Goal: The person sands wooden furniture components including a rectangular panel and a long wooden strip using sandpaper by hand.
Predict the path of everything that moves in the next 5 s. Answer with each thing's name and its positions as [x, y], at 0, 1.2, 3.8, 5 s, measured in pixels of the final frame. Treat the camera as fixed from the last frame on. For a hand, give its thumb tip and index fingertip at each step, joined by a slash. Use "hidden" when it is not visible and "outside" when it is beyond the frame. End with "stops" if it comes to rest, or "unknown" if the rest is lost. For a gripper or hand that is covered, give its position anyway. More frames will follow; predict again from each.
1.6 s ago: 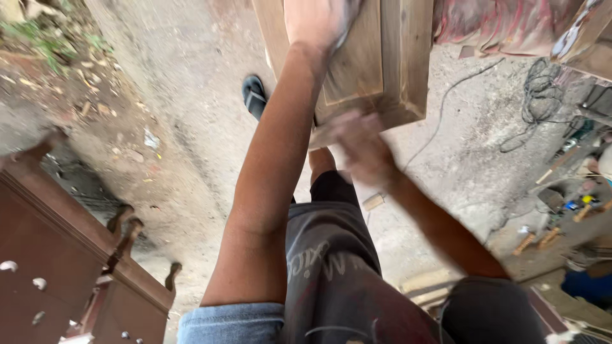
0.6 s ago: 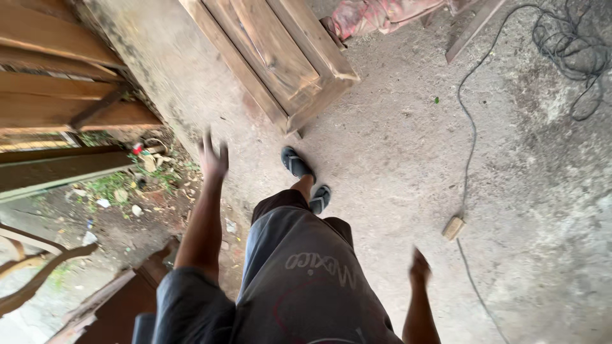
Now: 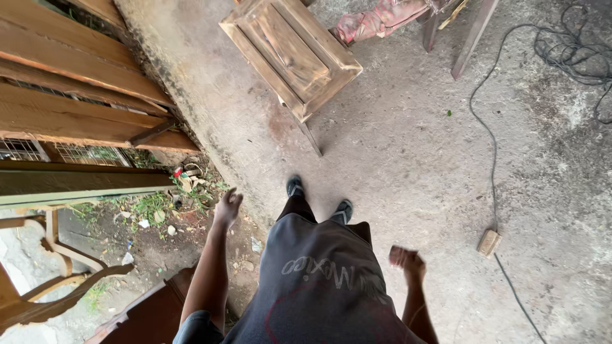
rectangular wooden door panel: [290, 50] [290, 50] [286, 33] [299, 20]
folded piece of sandpaper: [401, 256] [295, 130] [329, 91] [350, 62]
left hand: [243, 193]/[235, 186] [301, 128]/[303, 125] [333, 48]/[324, 30] [341, 43]/[338, 18]
right hand: [409, 244]/[402, 255] [297, 138]/[296, 133] [324, 92]/[335, 81] [343, 65]/[353, 55]

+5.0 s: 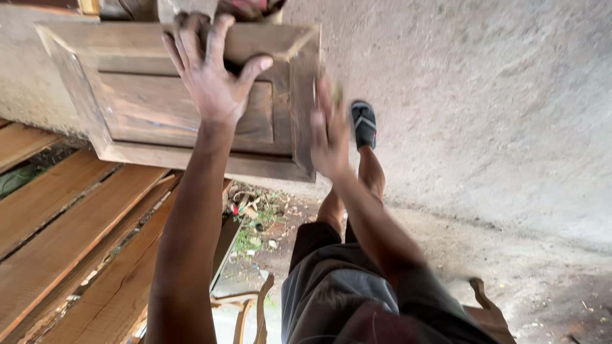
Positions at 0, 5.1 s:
rectangular wooden door panel: [184, 103] [171, 134]
left hand: [276, 66]/[229, 21] [275, 56]/[217, 14]
right hand: [317, 113]/[318, 78] [351, 217]/[339, 202]

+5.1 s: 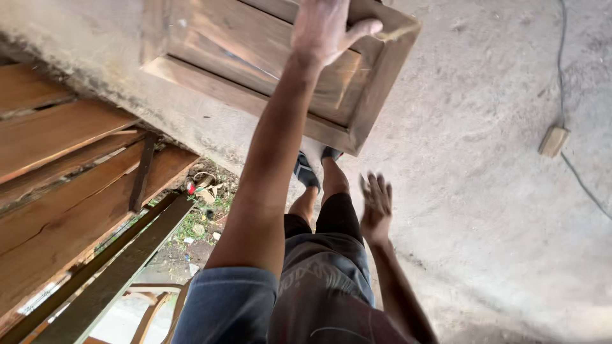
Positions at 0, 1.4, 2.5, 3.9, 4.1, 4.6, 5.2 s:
rectangular wooden door panel: [273, 59] [258, 17] outside outside outside outside outside
folded piece of sandpaper: hidden hidden [460, 7] outside outside outside [412, 44]
left hand: [381, 34]/outside [190, 61]/[216, 45] outside outside outside outside outside
right hand: [369, 198]/[363, 183] [334, 212]/[326, 222] [427, 65]/outside outside outside [286, 4]/outside [362, 50]/[398, 0]

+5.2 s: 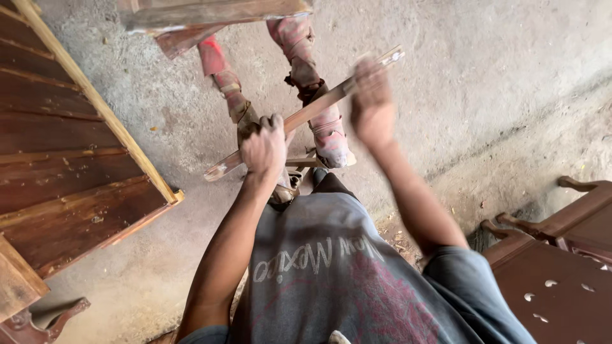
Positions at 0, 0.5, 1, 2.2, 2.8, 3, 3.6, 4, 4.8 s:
rectangular wooden door panel: [306, 114] [314, 113] [321, 115] [340, 116] [342, 113] [338, 115] [331, 115] [326, 114] [308, 111]
folded piece of sandpaper: [367, 75] [342, 102] [429, 107] [382, 106] [384, 104] [411, 87] [406, 74] [368, 93] [364, 73]
left hand: [291, 130]/[272, 117] [293, 130]/[278, 119] [306, 142]/[287, 119] [338, 138]/[346, 109] [343, 133]/[349, 105] [337, 135]/[341, 109] [335, 132]/[336, 107] [332, 125]/[328, 101] [232, 162]/[210, 155]
right hand: [355, 96]/[348, 74] [340, 120]/[330, 101] [436, 100]/[429, 100] [370, 114]/[391, 97] [367, 120]/[391, 99] [392, 105]/[403, 80] [414, 88]/[409, 62] [369, 110]/[358, 86] [354, 86]/[346, 73]

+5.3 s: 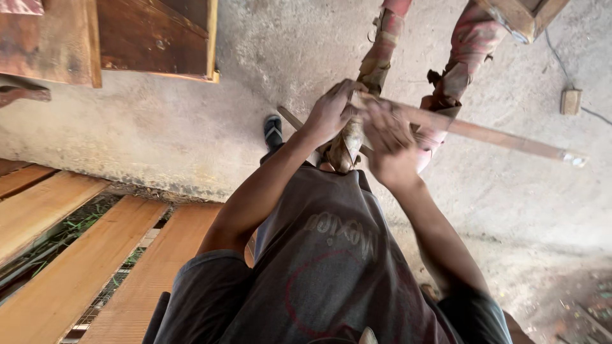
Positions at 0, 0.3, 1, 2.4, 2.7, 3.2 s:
rectangular wooden door panel: [464, 129] [467, 115] [479, 114] [481, 122] [521, 127] [465, 128]
folded piece of sandpaper: [375, 115] [415, 118] [404, 109] [387, 113] outside [581, 140]
left hand: [356, 108]/[359, 88] [365, 110]/[365, 90] [359, 108]/[363, 91] [369, 104]/[373, 98] [409, 131]/[410, 98] [422, 136]/[424, 114]
right hand: [376, 133]/[367, 116] [398, 129]/[397, 112] [398, 113]/[388, 110] [391, 142]/[396, 113] [598, 181]/outside [542, 144]/[549, 127]

